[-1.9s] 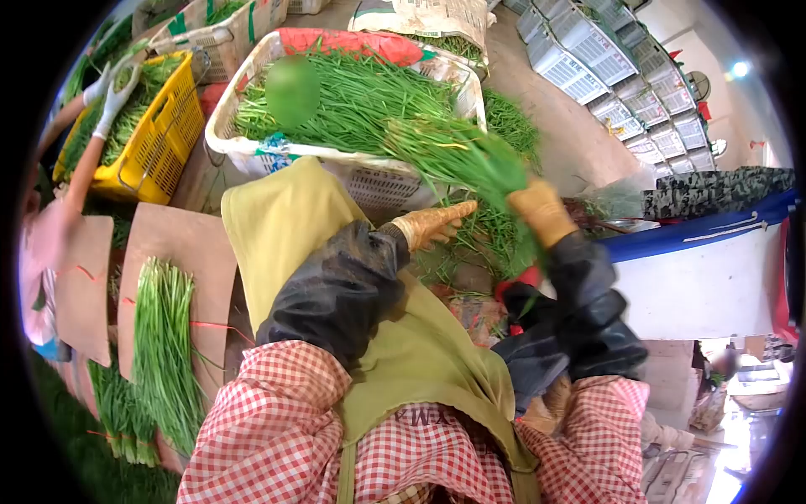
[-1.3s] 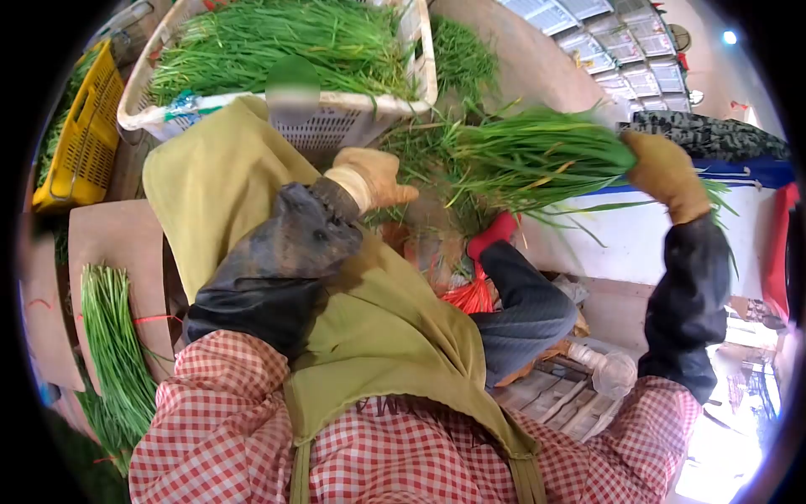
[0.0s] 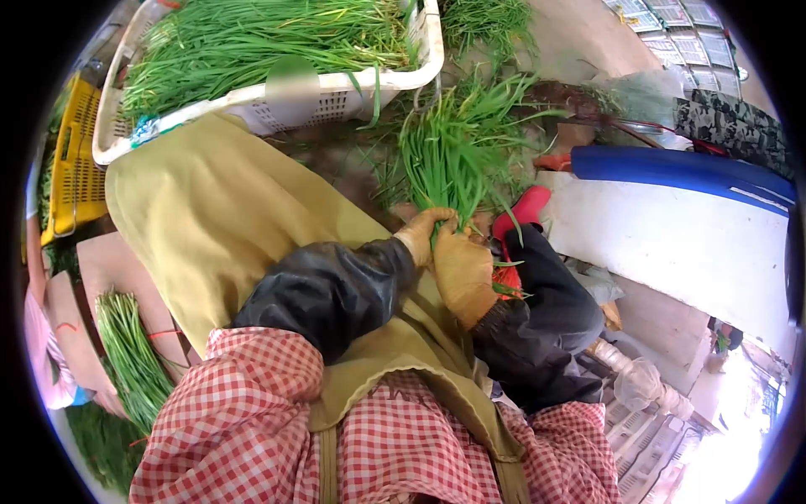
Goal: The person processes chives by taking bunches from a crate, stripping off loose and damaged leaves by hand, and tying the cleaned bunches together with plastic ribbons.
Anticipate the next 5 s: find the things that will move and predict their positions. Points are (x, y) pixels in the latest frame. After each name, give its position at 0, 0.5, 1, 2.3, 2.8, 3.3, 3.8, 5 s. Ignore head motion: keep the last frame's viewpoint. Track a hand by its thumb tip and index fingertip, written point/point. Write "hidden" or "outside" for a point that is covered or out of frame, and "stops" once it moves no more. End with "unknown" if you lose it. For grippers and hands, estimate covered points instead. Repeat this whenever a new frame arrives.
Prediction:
bunch of green chives: (451, 170) (430, 201) (415, 209) (409, 205) (425, 195) (420, 197) (303, 163) (204, 254)
left hand: (454, 212)/(461, 218) (431, 211)/(443, 216) (421, 191)/(442, 209) (417, 195)/(427, 209) (430, 200)/(435, 207) (342, 278)/(348, 267) (179, 247)/(191, 198) (126, 299)/(128, 204)
right hand: (448, 246)/(458, 220) (494, 256)/(503, 239) (434, 174)/(417, 141) (430, 169)/(419, 152) (493, 223)/(474, 222) (496, 180)/(464, 153) (475, 199)/(457, 189) (304, 255)/(293, 249)

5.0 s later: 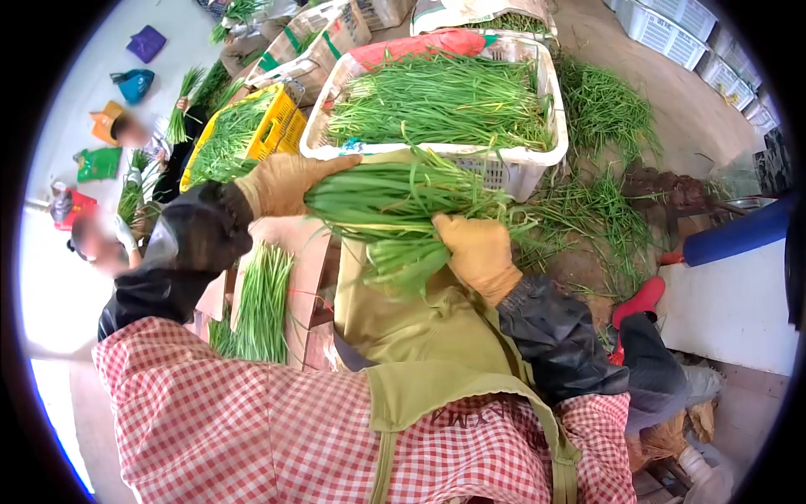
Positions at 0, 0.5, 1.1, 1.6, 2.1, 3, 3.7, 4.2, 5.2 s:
bunch of green chives: (390, 205) (388, 221) (394, 226) (400, 230) (410, 232) (428, 209) (424, 205) (413, 193) (426, 200)
left hand: (320, 208)/(355, 157) (292, 218)/(332, 188) (309, 212)/(352, 190) (317, 217)/(358, 192) (332, 236)/(347, 190) (357, 272)/(351, 239) (360, 271)/(364, 250) (342, 276)/(348, 267) (351, 251)/(359, 244)
right hand: (453, 236)/(447, 226) (626, 205)/(633, 193) (481, 154)/(489, 151) (438, 164)/(454, 154) (526, 146)/(518, 150) (622, 202)/(612, 202) (673, 193)/(664, 190) (638, 210)/(627, 205) (589, 208)/(581, 206)

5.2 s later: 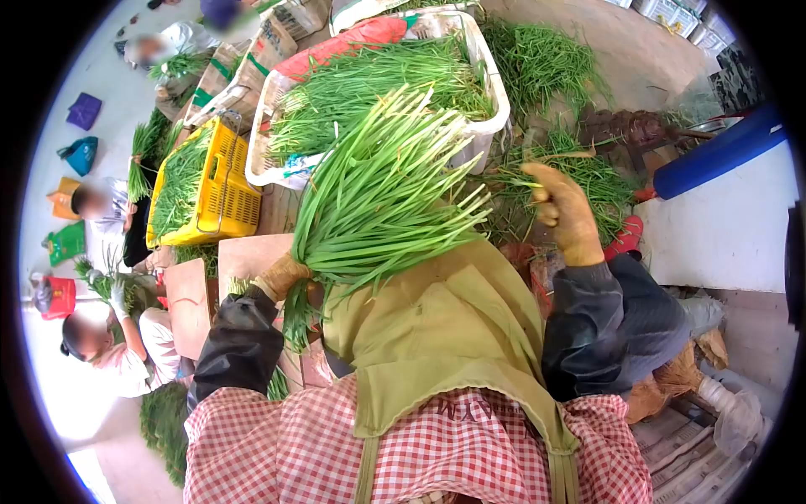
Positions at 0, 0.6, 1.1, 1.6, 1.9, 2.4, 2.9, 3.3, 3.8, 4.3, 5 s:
bunch of green chives: (375, 202) (368, 200) (368, 202) (372, 207) (368, 219) (366, 221) (374, 223) (364, 237) (376, 240) (378, 223) (386, 216)
left hand: (316, 270)/(323, 261) (311, 274)/(318, 267) (305, 275)/(317, 262) (317, 272)/(319, 255) (315, 269)/(312, 244) (311, 267)/(299, 246) (308, 270)/(292, 241) (305, 268)/(290, 234) (294, 275)/(296, 233) (328, 283)/(319, 259) (333, 279)/(323, 259)
right hand: (537, 174)/(528, 173) (576, 159)/(565, 154) (467, 179)/(455, 185) (522, 151)/(519, 150) (407, 162)/(403, 169) (373, 212)/(380, 213) (592, 128)/(586, 118) (356, 150)/(361, 148) (386, 145)/(416, 151) (533, 127)/(541, 137) (466, 180)/(458, 194)

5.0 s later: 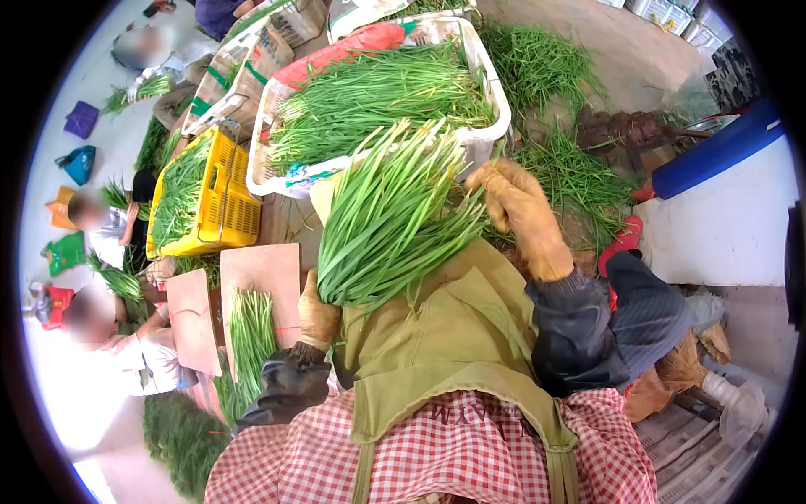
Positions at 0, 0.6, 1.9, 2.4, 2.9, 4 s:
bunch of green chives: (390, 224) (384, 221) (375, 219) (371, 225) (375, 219) (354, 219)
left hand: (338, 289)/(328, 269) (340, 290)/(327, 268) (336, 291)/(331, 273) (340, 290)/(328, 277) (338, 299)/(338, 279) (317, 304)/(324, 301)
right hand: (475, 187)/(466, 201) (479, 156)/(481, 162) (541, 193)/(520, 187) (397, 190)/(410, 183) (435, 193)/(429, 196) (529, 201)/(529, 211)

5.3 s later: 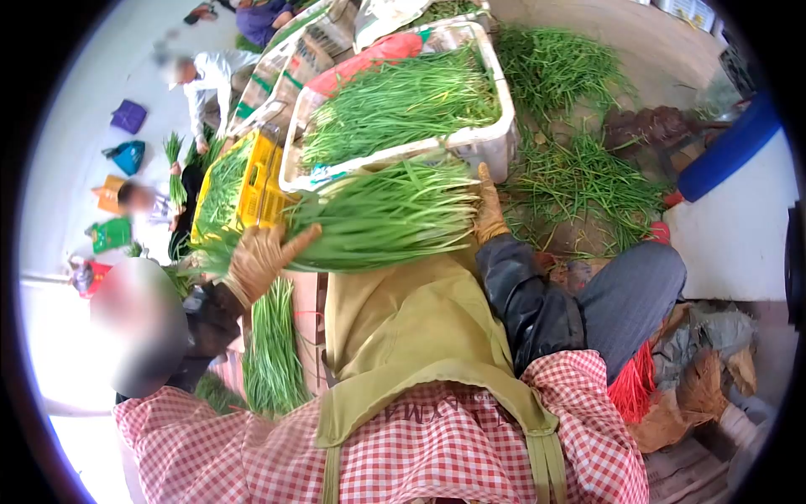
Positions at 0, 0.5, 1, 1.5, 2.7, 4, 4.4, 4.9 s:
bunch of green chives: (365, 220) (381, 229) (379, 227) (380, 232) (385, 226) (376, 227) (367, 228) (364, 240)
left hand: (275, 245)/(317, 221) (297, 291)/(329, 269) (304, 296)/(336, 272) (310, 313)/(336, 275) (313, 309)/(329, 272) (311, 307)/(327, 273) (311, 299)/(329, 269) (309, 297)/(325, 269)
right hand: (484, 165)/(460, 170) (591, 149)/(584, 158) (481, 191)/(490, 189) (433, 172)/(451, 170) (461, 192)/(464, 177) (473, 160)/(491, 164) (410, 227)/(424, 205) (571, 184)/(577, 183)

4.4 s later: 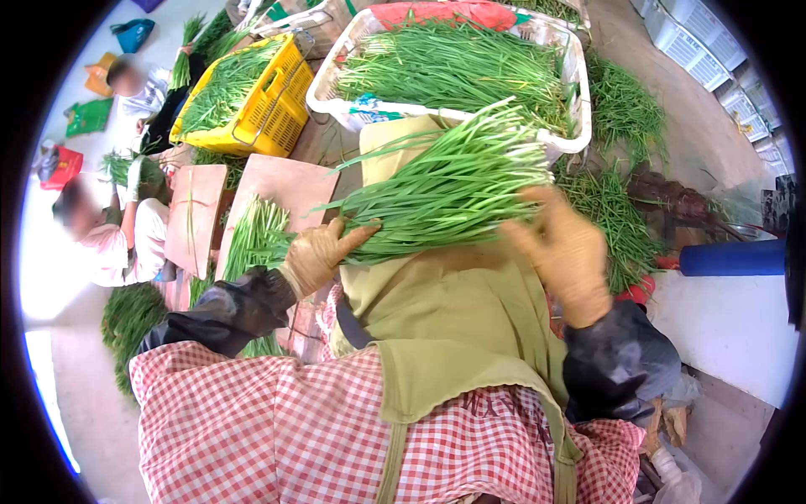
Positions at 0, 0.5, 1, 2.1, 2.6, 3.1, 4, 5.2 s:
bunch of green chives: (435, 192) (433, 204) (436, 218) (573, 190) (542, 202) (437, 192) (439, 188) (401, 202)
left hand: (336, 249)/(375, 222) (337, 247)/(375, 222) (341, 249)/(369, 191) (534, 112)/(552, 112) (436, 200)/(422, 200) (354, 255)/(348, 274) (351, 250)/(349, 268) (322, 263)/(319, 279)
right hand: (520, 221)/(536, 204) (616, 226)/(619, 225) (481, 123)/(492, 109) (583, 216)/(579, 216) (589, 202)/(574, 193) (599, 220)/(591, 222) (633, 205)/(634, 198) (503, 221)/(504, 218)

